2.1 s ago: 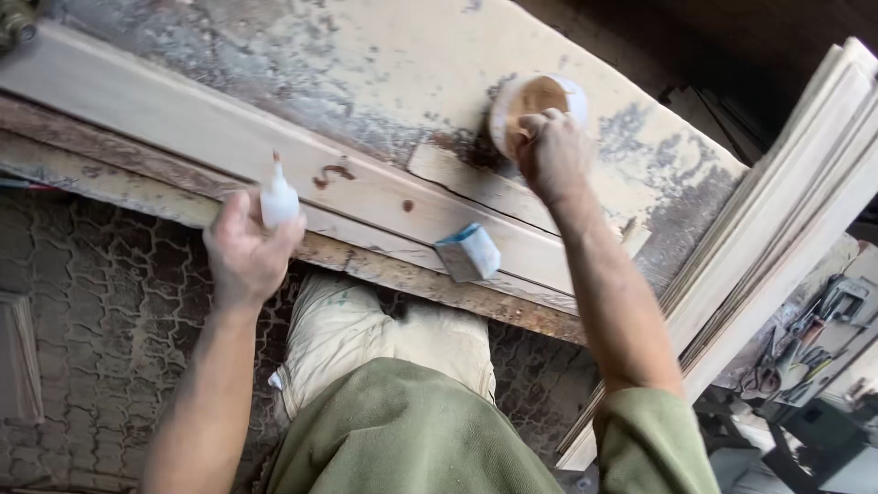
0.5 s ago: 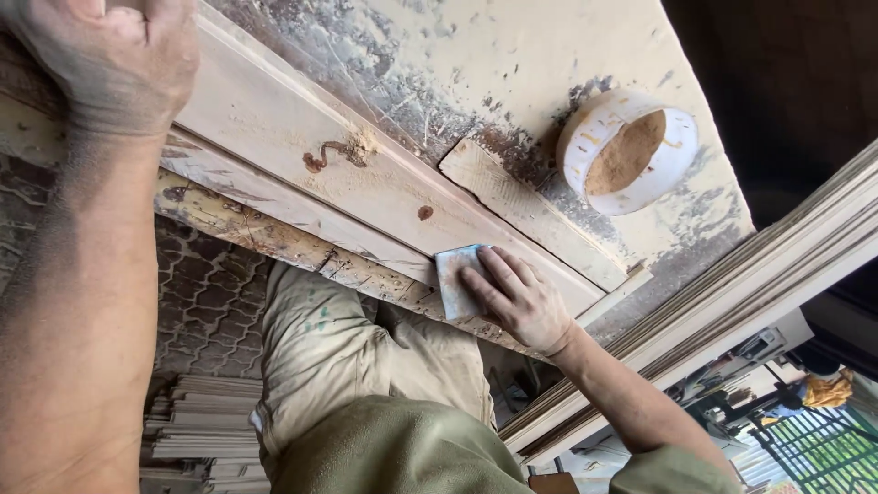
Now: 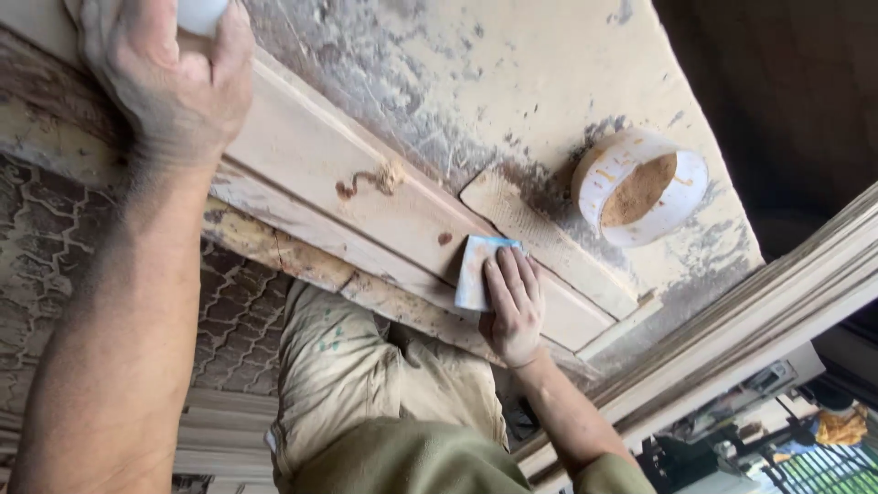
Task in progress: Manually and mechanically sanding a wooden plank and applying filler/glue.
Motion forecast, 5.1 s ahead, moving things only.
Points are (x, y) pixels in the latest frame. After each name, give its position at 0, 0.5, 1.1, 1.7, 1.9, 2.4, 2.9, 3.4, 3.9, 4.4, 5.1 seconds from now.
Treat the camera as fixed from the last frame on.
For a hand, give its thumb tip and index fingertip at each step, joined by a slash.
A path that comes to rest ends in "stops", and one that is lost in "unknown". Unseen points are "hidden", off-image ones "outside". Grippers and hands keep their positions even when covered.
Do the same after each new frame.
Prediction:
small white glue bottle: hidden outside outside (361, 157) (376, 156) (385, 159) (365, 120) outside outside outside outside
folded blue sandpaper: (487, 273) (406, 210) (371, 197) (439, 271) (437, 270) (436, 270) (436, 269) (315, 161) (398, 197) (388, 191) (456, 245)
right hand: (486, 292)/(490, 261) (395, 225)/(405, 188) (365, 225)/(363, 179) (443, 294)/(434, 262) (443, 294)/(435, 262) (442, 294)/(435, 261) (441, 294)/(432, 261) (320, 184)/(321, 134) (389, 209)/(398, 169) (384, 205)/(394, 160) (450, 267)/(455, 232)

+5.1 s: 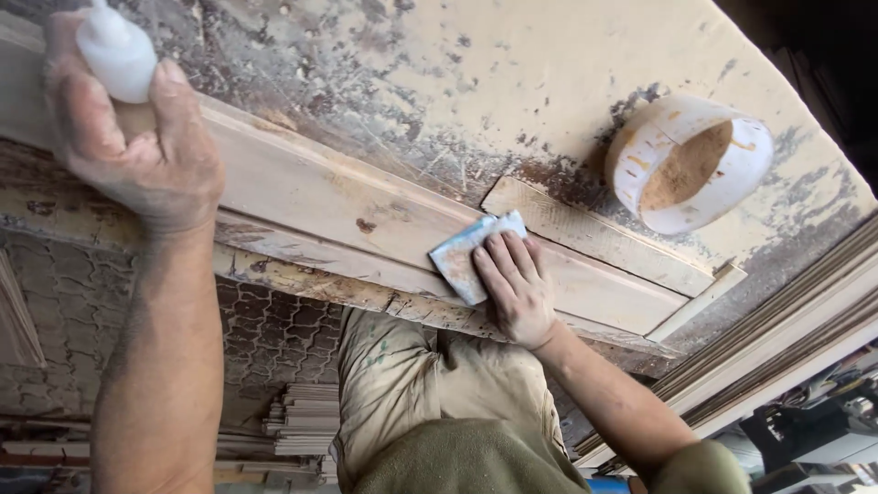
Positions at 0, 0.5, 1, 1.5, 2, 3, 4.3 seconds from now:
small white glue bottle: (118, 58) (134, 69) (284, 236) (358, 259) (374, 270) (343, 290) (433, 286)
folded blue sandpaper: (476, 255) (448, 274) (393, 254) (547, 292) (547, 293) (519, 286) (607, 299)
left hand: (151, 51)/(118, 39) (159, 69)/(135, 47) (307, 241)/(289, 228) (376, 268)/(356, 277) (385, 277)/(366, 286) (360, 291)/(344, 285) (444, 299)/(424, 297)
right hand: (474, 277)/(472, 242) (446, 297)/(442, 264) (426, 275)/(393, 241) (545, 323)/(539, 282) (546, 322)/(539, 282) (523, 306)/(505, 274) (582, 314)/(596, 285)

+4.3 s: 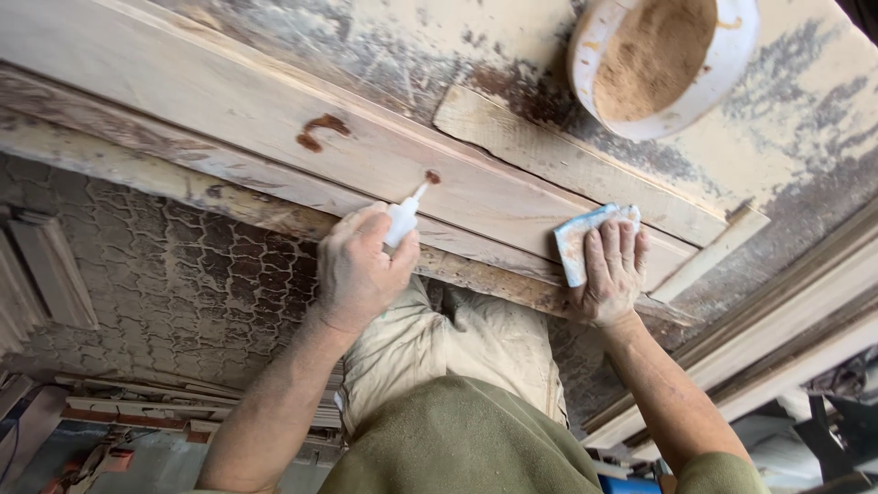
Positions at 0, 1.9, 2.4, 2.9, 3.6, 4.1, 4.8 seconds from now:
small white glue bottle: (401, 221) hidden (560, 325) (586, 271) (490, 285) (618, 318) (667, 307)
folded blue sandpaper: (594, 242) (564, 235) (667, 304) (771, 288) (783, 278) stops
left hand: (411, 235)/(392, 233) (204, 139)/(221, 143) (565, 335)/(568, 314) (593, 292)/(591, 260) (497, 303)/(498, 281) (626, 332)/(621, 311) (670, 308)/(660, 318)
right hand: (573, 264)/(587, 230) (556, 277)/(577, 237) (680, 332)/(708, 316) (788, 307)/(857, 327) (647, 25)/(641, 68) (753, 294)/(744, 300) (722, 304)/(720, 300)

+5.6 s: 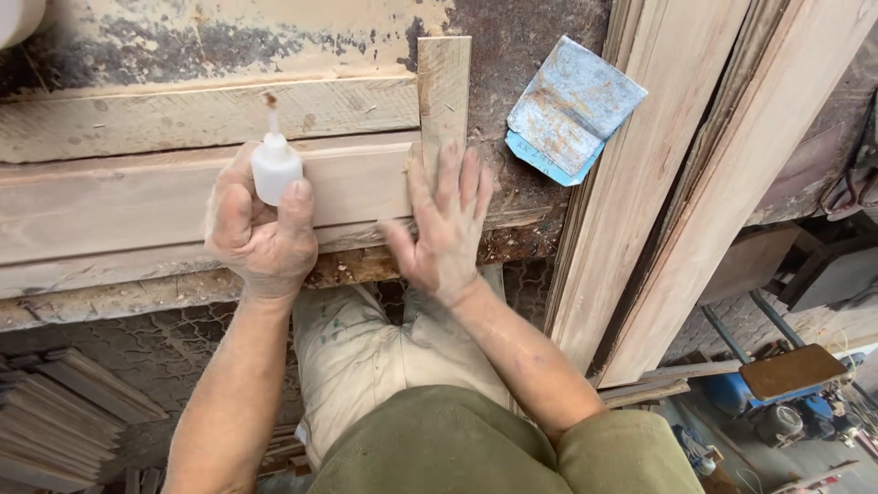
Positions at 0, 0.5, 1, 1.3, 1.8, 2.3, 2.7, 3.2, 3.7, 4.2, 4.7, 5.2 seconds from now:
small white glue bottle: (276, 169) (290, 174) (402, 234) (408, 224) (407, 220) (410, 223) (392, 220) (198, 124) (215, 121) (216, 121) (362, 226) (396, 229)
folded blue sandpaper: (573, 111) (573, 111) (573, 111) (573, 111) (573, 111) (573, 111) (573, 111) (550, 84) (392, 177) (390, 179) (509, 279) (633, 191)
left hand: (304, 181)/(275, 158) (305, 188)/(295, 169) (410, 240)/(400, 233) (411, 223)/(413, 238) (403, 219)/(408, 235) (407, 219)/(410, 236) (392, 222)/(395, 228) (221, 132)/(212, 126) (242, 129)/(227, 130) (243, 125)/(227, 138) (381, 236)/(363, 227) (412, 233)/(399, 252)
right hand: (379, 222)/(409, 157) (369, 222)/(410, 147) (425, 266)/(444, 205) (425, 262)/(443, 198) (425, 261)/(443, 197) (425, 262)/(443, 198) (440, 260)/(450, 206) (530, 115)/(522, 67) (395, 218)/(378, 162) (393, 211)/(377, 160) (505, 289)/(504, 256) (596, 212)/(617, 176)

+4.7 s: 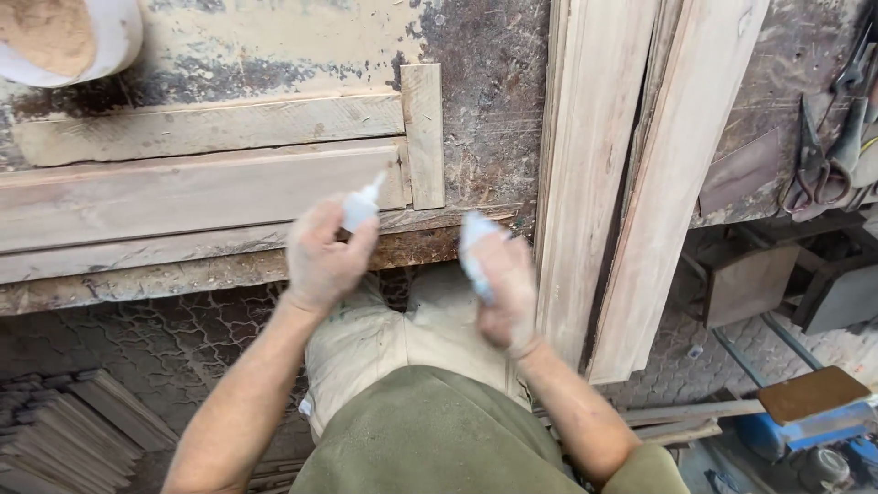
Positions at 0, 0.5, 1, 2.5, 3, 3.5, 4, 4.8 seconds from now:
small white glue bottle: (359, 209) (386, 212) (387, 209) (206, 144) (207, 142) (207, 140) (155, 220) outside
folded blue sandpaper: (481, 254) (584, 181) (586, 180) (369, 167) (365, 161) (371, 203) (364, 179) (99, 222)
left hand: (375, 217)/(360, 209) (399, 214)/(389, 232) (393, 209)/(392, 225) (222, 145)/(211, 139) (224, 144)/(213, 138) (218, 144)/(213, 131) (166, 227)/(164, 217) outside
right hand: (479, 265)/(478, 236) (558, 203)/(568, 169) (559, 199)/(571, 166) (363, 196)/(363, 151) (373, 193)/(370, 148) (376, 231)/(367, 191) (381, 212)/(351, 166) (155, 244)/(74, 219)

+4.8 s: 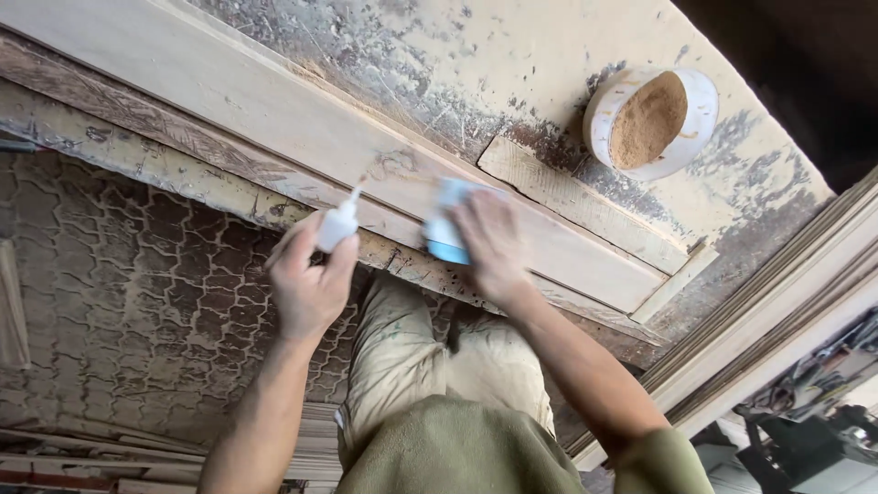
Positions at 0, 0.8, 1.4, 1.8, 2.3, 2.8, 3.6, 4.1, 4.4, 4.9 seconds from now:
small white glue bottle: (338, 226) (377, 211) (389, 212) (384, 217) (354, 219) (434, 243) (437, 251) (333, 283) (97, 270) (259, 220)
folded blue sandpaper: (460, 220) (604, 235) (602, 236) (604, 236) (601, 234) (601, 233) (599, 236) (564, 240) (191, 90) (612, 311)
left hand: (347, 232)/(341, 225) (385, 214)/(375, 232) (398, 214)/(386, 230) (394, 218)/(385, 229) (365, 223)/(359, 230) (448, 249)/(428, 261) (447, 260)/(431, 266) (353, 293)/(342, 286) (135, 281)/(106, 269) (254, 244)/(262, 211)
right hand: (466, 251)/(450, 209) (578, 254)/(606, 221) (576, 253)/(604, 220) (577, 254)/(603, 221) (577, 253)/(603, 221) (575, 252)/(603, 220) (574, 256)/(601, 223) (547, 272)/(561, 232) (234, 147)/(164, 80) (596, 317)/(602, 308)

